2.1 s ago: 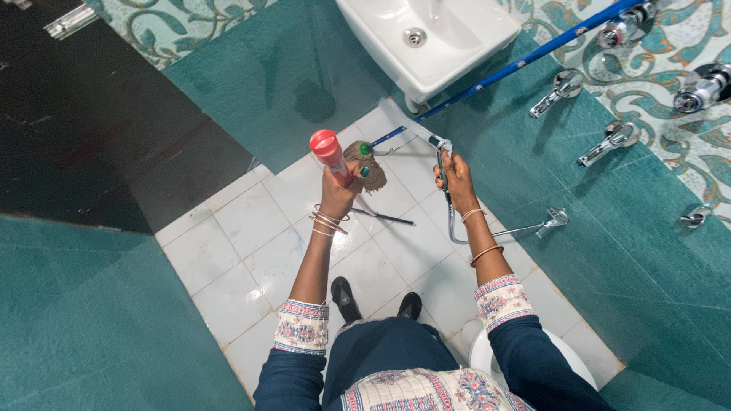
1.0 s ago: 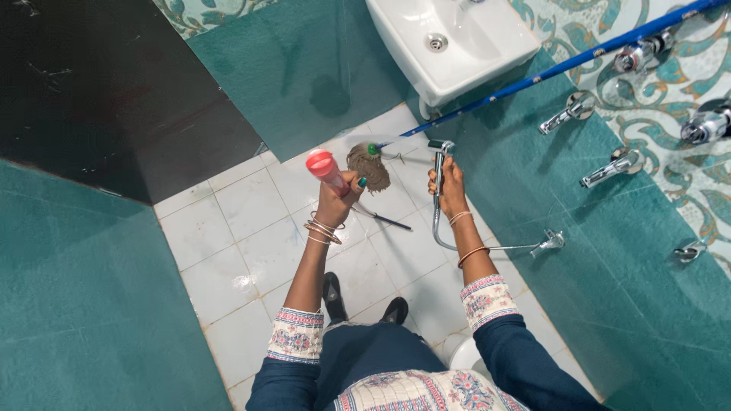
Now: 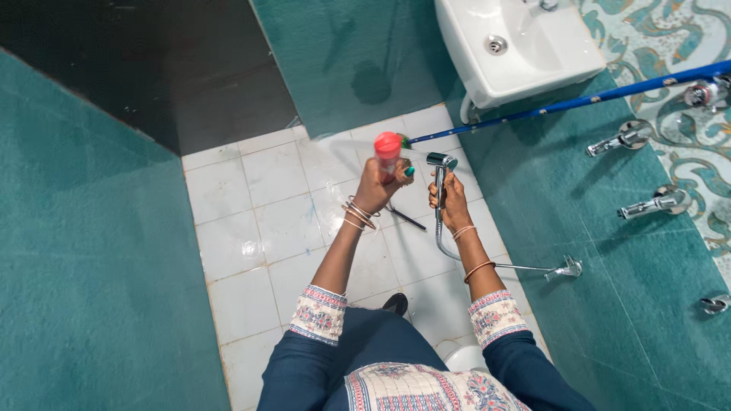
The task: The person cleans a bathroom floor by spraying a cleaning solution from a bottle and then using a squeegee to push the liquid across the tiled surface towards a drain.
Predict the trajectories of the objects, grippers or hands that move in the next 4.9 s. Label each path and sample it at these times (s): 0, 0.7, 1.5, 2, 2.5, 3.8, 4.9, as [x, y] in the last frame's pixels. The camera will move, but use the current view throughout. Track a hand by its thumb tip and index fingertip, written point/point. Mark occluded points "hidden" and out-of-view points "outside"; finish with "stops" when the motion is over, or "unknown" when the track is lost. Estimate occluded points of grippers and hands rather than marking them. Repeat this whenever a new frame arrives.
red-handled floor squeegee: [387, 169] [398, 189] [399, 191] [392, 193] [393, 192] [393, 185] [529, 198]
chrome hand sprayer with hose: [440, 175] [433, 176] [424, 163] [417, 189] [387, 163] [417, 189] [556, 228]
left hand: [410, 174]/[401, 174] [416, 196]/[407, 196] [418, 198]/[410, 196] [413, 195]/[401, 201] [415, 194]/[408, 190] [412, 189]/[404, 186] [549, 212]/[530, 212]
right hand: [453, 172]/[434, 176] [444, 172]/[430, 179] [435, 171]/[419, 176] [427, 175]/[411, 183] [407, 176]/[401, 170] [428, 185]/[413, 189] [565, 231]/[546, 231]

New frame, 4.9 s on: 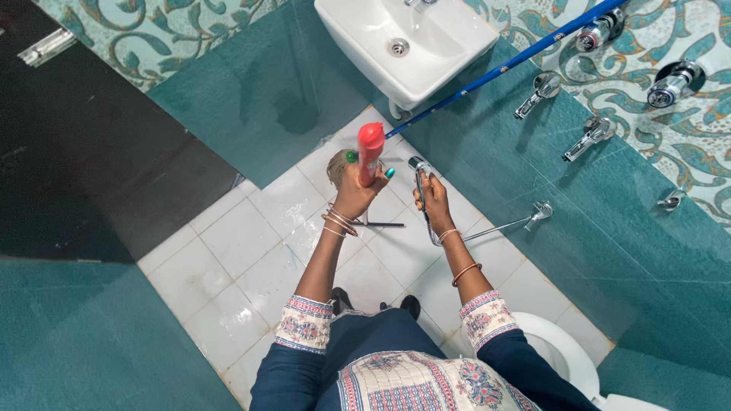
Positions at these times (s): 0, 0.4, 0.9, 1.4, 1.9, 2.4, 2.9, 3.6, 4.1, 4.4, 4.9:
red-handled floor squeegee: [367, 172] [400, 155] [423, 146] [403, 141] [399, 146] [407, 143] [404, 131] [418, 120] [434, 119] [429, 108] [420, 113]
chrome hand sprayer with hose: [419, 177] [438, 164] [437, 180] [426, 178] [410, 190] [399, 208] [393, 209] [406, 196] [401, 193] [392, 196] [396, 202]
left hand: [389, 176]/[375, 184] [421, 162]/[399, 170] [434, 156]/[427, 158] [421, 143]/[410, 150] [422, 145]/[404, 155] [427, 147]/[411, 152] [420, 142]/[409, 147] [431, 137]/[412, 140] [438, 136]/[425, 134] [439, 124]/[419, 123] [428, 129]/[410, 125]
right hand: [425, 176]/[415, 183] [443, 164]/[434, 169] [437, 179]/[432, 188] [426, 179]/[424, 188] [407, 194]/[411, 195] [395, 210]/[403, 207] [385, 213]/[392, 213] [397, 198]/[408, 201] [394, 195]/[405, 198] [386, 199]/[395, 202] [389, 203]/[398, 209]

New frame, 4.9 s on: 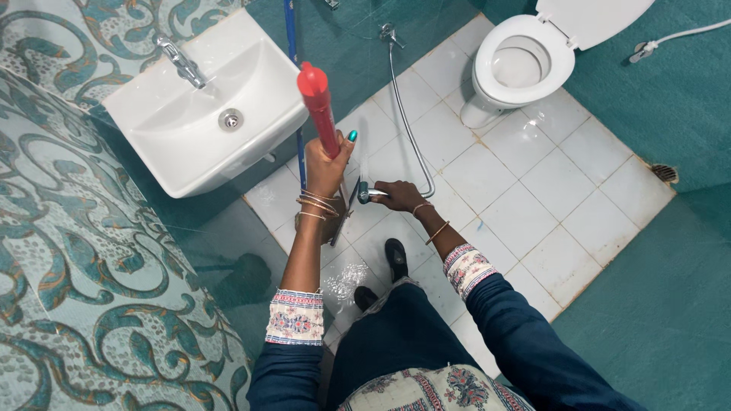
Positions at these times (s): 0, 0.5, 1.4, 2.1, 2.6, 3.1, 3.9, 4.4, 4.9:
red-handled floor squeegee: [330, 143] [319, 165] [342, 190] [352, 201] [349, 187] [357, 162] [424, 70] [454, 30] [441, 21]
chrome hand sprayer with hose: [371, 193] [374, 205] [394, 238] [413, 228] [411, 200] [404, 167] [451, 108] [459, 72] [464, 58]
left hand: [354, 137]/[341, 157] [345, 150]/[333, 177] [367, 171]/[349, 202] [377, 185]/[361, 213] [377, 169]/[364, 194] [389, 149]/[369, 171] [451, 70]/[430, 84] [469, 47]/[459, 51] [457, 38]/[441, 44]
right hand: [372, 201]/[377, 192] [375, 212]/[379, 204] [398, 246]/[394, 232] [416, 234]/[417, 221] [412, 209]/[417, 200] [403, 175]/[409, 170] [448, 115]/[449, 117] [455, 79]/[457, 80] [459, 65]/[462, 69]

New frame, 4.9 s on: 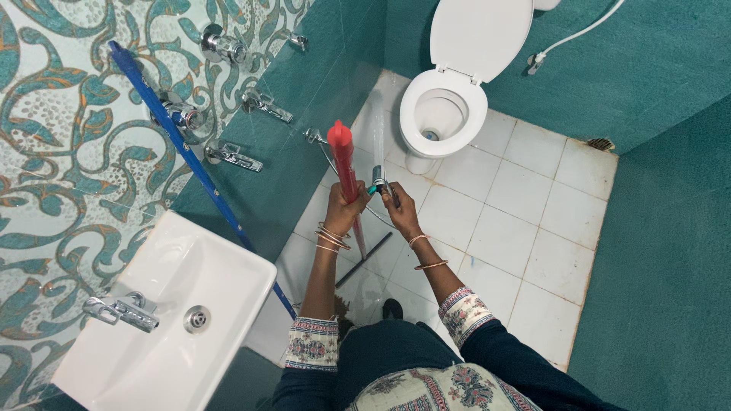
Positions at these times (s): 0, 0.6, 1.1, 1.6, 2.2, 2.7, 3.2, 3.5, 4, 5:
red-handled floor squeegee: [348, 186] [357, 188] [342, 191] [348, 195] [358, 205] [361, 206] [362, 207] [362, 211] [381, 221] [392, 206]
chrome hand sprayer with hose: [384, 185] [385, 187] [375, 209] [380, 238] [398, 249] [402, 244] [407, 245] [382, 263] [404, 261] [469, 236]
left hand: [370, 194]/[357, 205] [377, 196]/[363, 207] [363, 199]/[352, 209] [373, 201]/[358, 212] [384, 211]/[365, 223] [386, 213]/[364, 223] [388, 217]/[366, 225] [385, 222]/[367, 229] [403, 233]/[384, 238] [417, 218]/[390, 224]
right hand: [382, 194]/[386, 193] [384, 194]/[385, 199] [373, 216]/[377, 218] [378, 246]/[384, 243] [395, 257]/[400, 257] [398, 255]/[404, 255] [402, 253]/[406, 256] [378, 271]/[385, 271] [398, 269]/[403, 270] [461, 241]/[456, 233]

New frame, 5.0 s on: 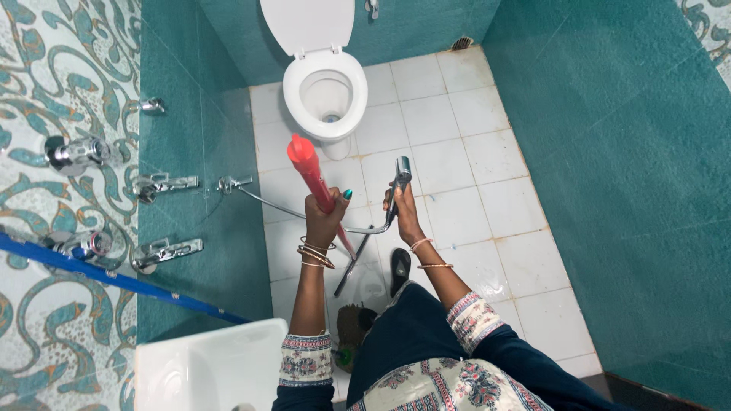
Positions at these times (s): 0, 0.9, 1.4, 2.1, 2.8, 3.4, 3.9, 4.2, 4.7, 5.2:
red-handled floor squeegee: [322, 198] [280, 27] outside [331, 54] [390, 83] [466, 158] [479, 182] [477, 203] [474, 205] [473, 214]
chrome hand sprayer with hose: [401, 179] [370, 149] [377, 118] [399, 129] [439, 178] [457, 256] [455, 265] [431, 290] [415, 308] [427, 309]
left hand: [350, 193]/[331, 212] [315, 31]/[300, 58] outside [347, 61]/[333, 67] [399, 95]/[383, 97] [469, 174]/[449, 167] [480, 196]/[463, 186] [476, 218]/[457, 204] [474, 222]/[455, 206] [472, 231]/[454, 215]
right hand: [398, 188]/[390, 185] [364, 158]/[369, 159] [369, 125]/[376, 129] [395, 123]/[392, 127] [449, 183]/[444, 170] [466, 272]/[469, 253] [458, 280]/[466, 266] [433, 304]/[445, 293] [413, 324]/[428, 314] [427, 325]/[440, 314]

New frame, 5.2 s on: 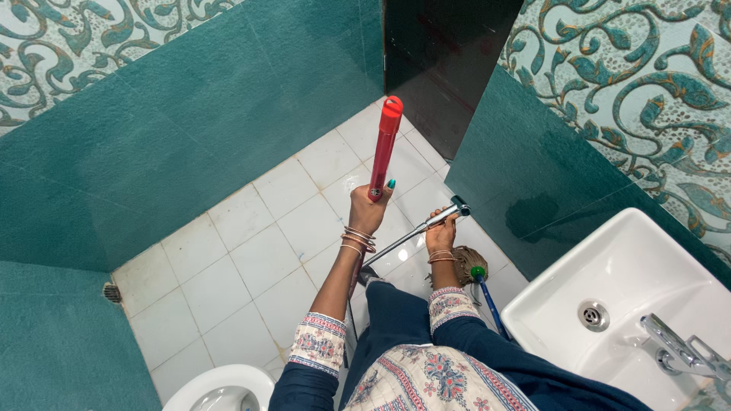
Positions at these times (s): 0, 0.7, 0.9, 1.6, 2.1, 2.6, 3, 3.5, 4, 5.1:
red-handled floor squeegee: [376, 188] [358, 191] [349, 189] [329, 195] [315, 203] [300, 214] [303, 216] [314, 215] [306, 221] [272, 257]
chrome hand sprayer with hose: [447, 212] [441, 209] [435, 209] [431, 206] [421, 199] [407, 199] [423, 198] [445, 210] [432, 217] [401, 230]
left hand: [394, 184]/[379, 205] [376, 184]/[361, 206] [368, 183]/[357, 205] [348, 187]/[344, 207] [334, 193]/[330, 213] [319, 203]/[314, 227] [322, 205]/[317, 227] [332, 204]/[328, 225] [324, 209]/[319, 233] [290, 240]/[285, 269]
right hand: [461, 207]/[445, 201] [454, 204]/[439, 200] [448, 200]/[433, 198] [443, 197]/[426, 197] [434, 190]/[417, 191] [418, 188]/[402, 191] [436, 190]/[417, 190] [460, 201]/[443, 199] [443, 206]/[428, 209] [409, 216]/[395, 224]

